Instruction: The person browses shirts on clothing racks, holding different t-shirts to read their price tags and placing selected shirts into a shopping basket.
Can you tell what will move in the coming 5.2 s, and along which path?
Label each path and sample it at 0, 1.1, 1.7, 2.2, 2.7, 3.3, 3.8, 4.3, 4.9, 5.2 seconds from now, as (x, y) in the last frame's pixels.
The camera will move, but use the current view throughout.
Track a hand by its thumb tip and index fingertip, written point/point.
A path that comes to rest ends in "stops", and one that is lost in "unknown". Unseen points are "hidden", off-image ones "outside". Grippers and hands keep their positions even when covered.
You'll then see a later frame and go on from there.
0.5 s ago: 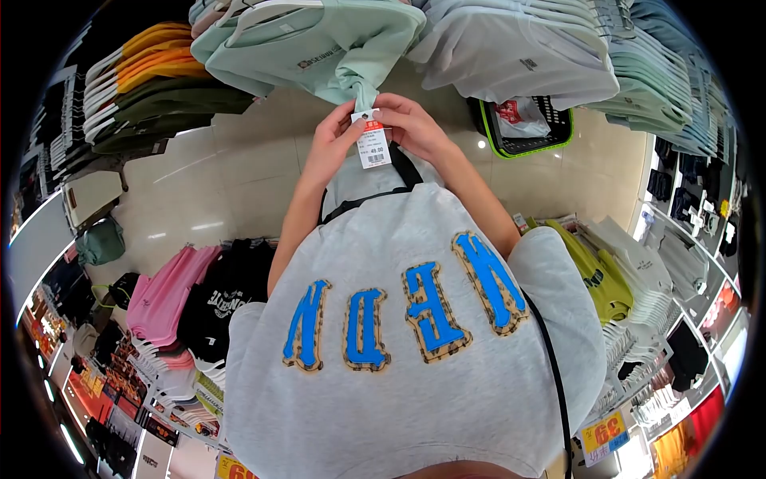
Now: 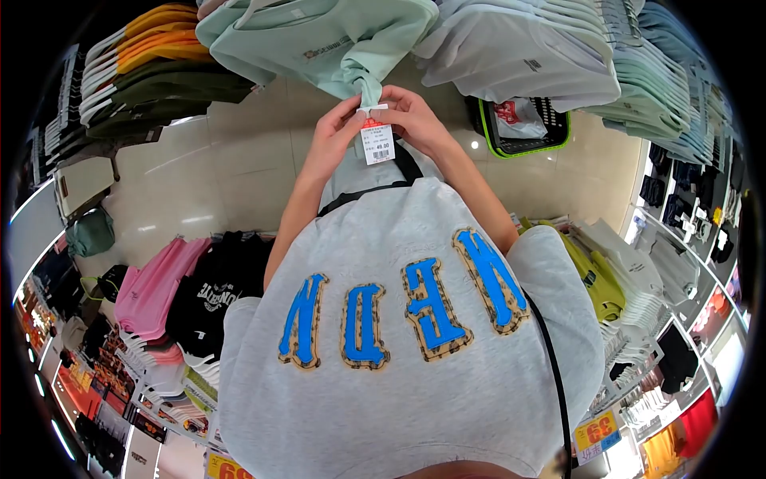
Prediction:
mint green t-shirt: (321, 43) (317, 47) (319, 46) (320, 43) (308, 35) (315, 44) (294, 38) stops
left hand: (362, 114)/(365, 97) (358, 120)/(361, 103) (361, 117)/(364, 100) (364, 114)/(368, 98) (369, 112)/(372, 96) (390, 137)/(387, 125) (370, 153)/(370, 145) (280, 203)/(281, 195) (236, 234)/(239, 225) (180, 212)/(184, 206)
right hand: (375, 112)/(369, 102) (369, 119)/(364, 111) (374, 117)/(365, 108) (377, 112)/(368, 104) (377, 107)/(368, 96) (399, 89)/(392, 92) (402, 94)/(403, 92) (276, 102)/(277, 96) (185, 99)/(190, 78) (183, 110)/(190, 99)

